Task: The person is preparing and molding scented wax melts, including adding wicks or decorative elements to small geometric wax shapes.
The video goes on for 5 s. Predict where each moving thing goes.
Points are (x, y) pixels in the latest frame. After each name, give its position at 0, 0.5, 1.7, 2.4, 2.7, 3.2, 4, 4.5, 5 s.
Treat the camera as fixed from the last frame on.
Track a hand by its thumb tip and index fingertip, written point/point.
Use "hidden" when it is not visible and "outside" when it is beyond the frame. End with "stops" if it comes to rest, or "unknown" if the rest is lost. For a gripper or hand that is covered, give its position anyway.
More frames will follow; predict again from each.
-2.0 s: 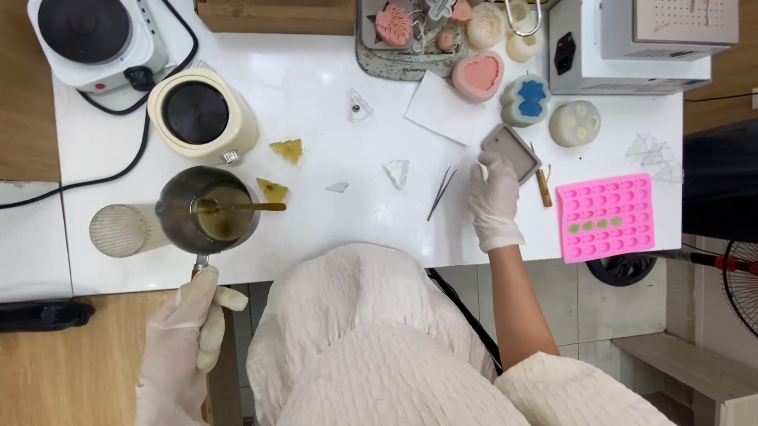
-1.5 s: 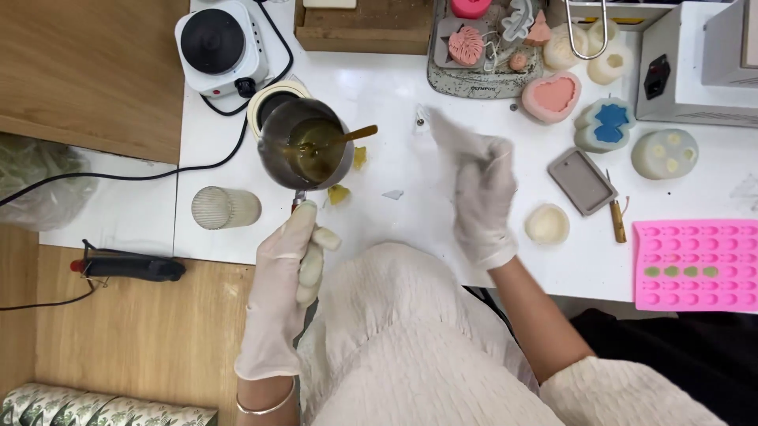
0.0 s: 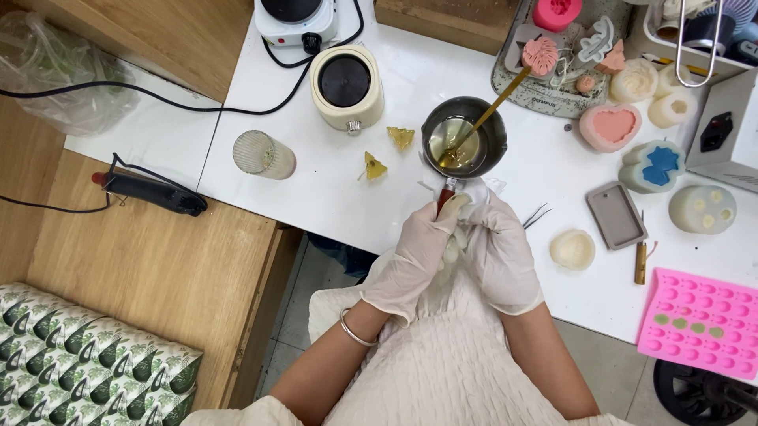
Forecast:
steel pouring pot with wooden handle: (463, 138) (393, 116) (334, 73) stops
long gold spoon: (483, 120) (410, 100) (316, 61) stops
white paper tissue: (474, 196) (558, 175) (495, 146) stops
left hand: (463, 203)/(458, 228) (404, 172)/(408, 195) (347, 169)/(355, 189) (371, 190)/(367, 183) (372, 175)/(371, 176) (374, 178)/(367, 177) (365, 184)/(367, 169) (375, 186)/(367, 177) (371, 194)/(361, 183)
right hand: (470, 209)/(458, 190) (551, 196)/(576, 175) (412, 200)/(406, 185) (405, 197)/(412, 176) (403, 192)/(406, 171) (384, 191)/(395, 159) (368, 178)/(372, 162) (379, 176)/(379, 171) (383, 164)/(381, 160)

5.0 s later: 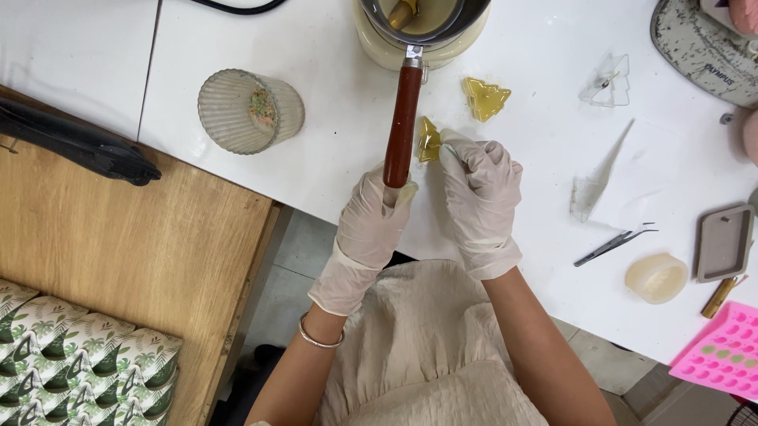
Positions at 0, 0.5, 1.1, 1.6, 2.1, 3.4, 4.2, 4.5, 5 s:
clear tree-shaped mold with wick: (606, 83) (606, 83) (606, 83) (606, 83) (606, 83) (466, 144) (479, 155) (482, 155) (501, 171)
left hand: (413, 192)/(399, 168) (409, 191)/(397, 164) (405, 192)/(397, 170) (418, 185)/(391, 144) (401, 203)/(383, 173) (395, 237)/(381, 217) (392, 233)/(385, 215) (394, 231)/(389, 210) (366, 116)/(353, 86)
right hand: (444, 154)/(444, 146) (439, 157)/(443, 137) (440, 169)/(473, 120) (481, 220)/(525, 181) (569, 194)/(618, 167) (449, 163)/(486, 115) (473, 156)/(481, 152) (474, 152)/(483, 146) (491, 164)/(513, 142)

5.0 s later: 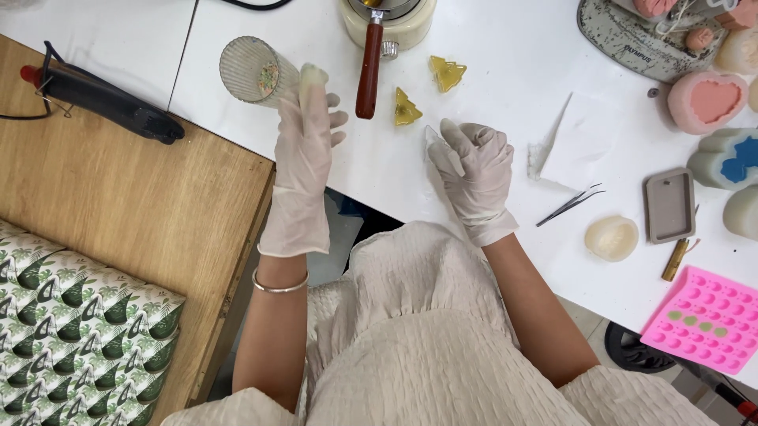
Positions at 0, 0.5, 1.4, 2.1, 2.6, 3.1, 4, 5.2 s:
steel pouring pot with wooden handle: (381, 6) outside (390, 77) (403, 134) (397, 123) (399, 117) (406, 114) (412, 111)
long gold spoon: (372, 4) outside (427, 61) (437, 141) (455, 126) (462, 128) (460, 132) (469, 133)
left hand: (313, 80)/(319, 82) (390, 41)/(402, 72) (374, 153)/(387, 184) (387, 204)/(385, 217) (368, 208)/(381, 179) (365, 200)/(381, 170) (371, 191)/(380, 169) (370, 188)/(384, 165)
right hand: (435, 149)/(444, 124) (525, 155)/(527, 154) (470, 145)/(505, 90) (505, 130)/(480, 135) (517, 145)/(499, 135) (519, 145)/(499, 135) (515, 149)/(496, 139) (517, 150)/(495, 142)

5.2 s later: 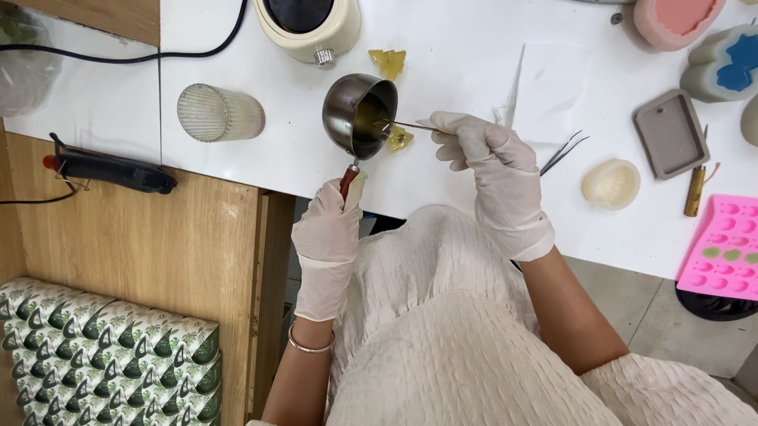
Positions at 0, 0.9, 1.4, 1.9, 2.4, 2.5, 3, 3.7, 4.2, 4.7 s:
steel pouring pot with wooden handle: (360, 116) (363, 114) (351, 106) (267, 35) outside outside outside stops
long gold spoon: (413, 125) (420, 124) (401, 112) (310, 40) outside outside outside hidden hidden hidden
left hand: (347, 199)/(353, 174) (354, 202)/(363, 175) (347, 173)/(356, 187) (289, 109)/(314, 131) (308, 39)/(334, 68) (313, 46)/(337, 71) (325, 89)/(264, 73) (397, 125)/(401, 148) (396, 122)/(398, 139) (398, 122)/(397, 134)
right hand: (467, 130)/(446, 126) (471, 126)/(448, 121) (452, 117)/(432, 103) (512, 135)/(495, 128) (553, 170)/(538, 161) (548, 175)/(534, 163) (529, 166)/(516, 156) (522, 175)/(512, 166) stops

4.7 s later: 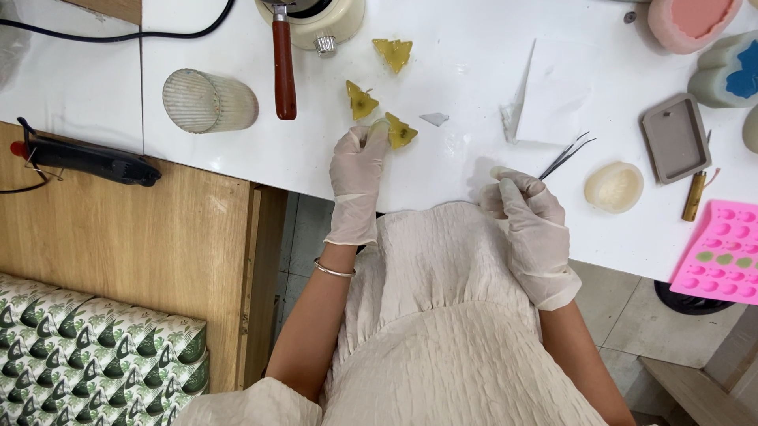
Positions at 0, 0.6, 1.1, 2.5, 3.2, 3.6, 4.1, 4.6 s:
left hand: (384, 125)/(384, 136) (387, 130)/(383, 139) (393, 131)/(385, 132) (381, 140)/(376, 135) (368, 204)/(369, 189) (446, 282)/(454, 245) (410, 269)/(413, 260) (411, 258)/(413, 246)
right hand: (508, 185)/(498, 177) (507, 187)/(497, 179) (507, 188)/(497, 180) (509, 186)/(499, 180) (389, 195)/(464, 116) (434, 149)/(464, 85) (377, 181)/(375, 162) (374, 170)/(389, 154)

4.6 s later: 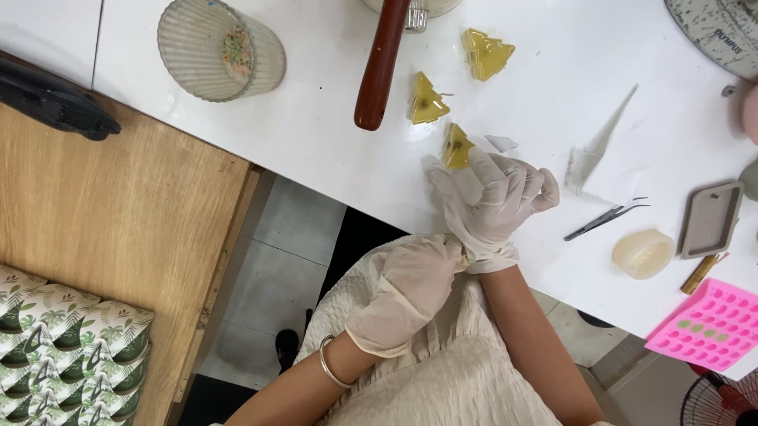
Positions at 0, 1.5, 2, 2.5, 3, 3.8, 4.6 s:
left hand: (440, 266)/(444, 253) (457, 258)/(454, 249) (452, 260)/(448, 255) (452, 261)/(450, 256) (449, 260)/(447, 255) (450, 256)/(443, 254) (456, 254)/(443, 254)
right hand: (432, 164)/(471, 157) (456, 153)/(490, 137) (470, 158)/(483, 143) (475, 157)/(481, 148) (473, 161)/(479, 156) (478, 160)/(488, 149) (475, 157)/(481, 151)

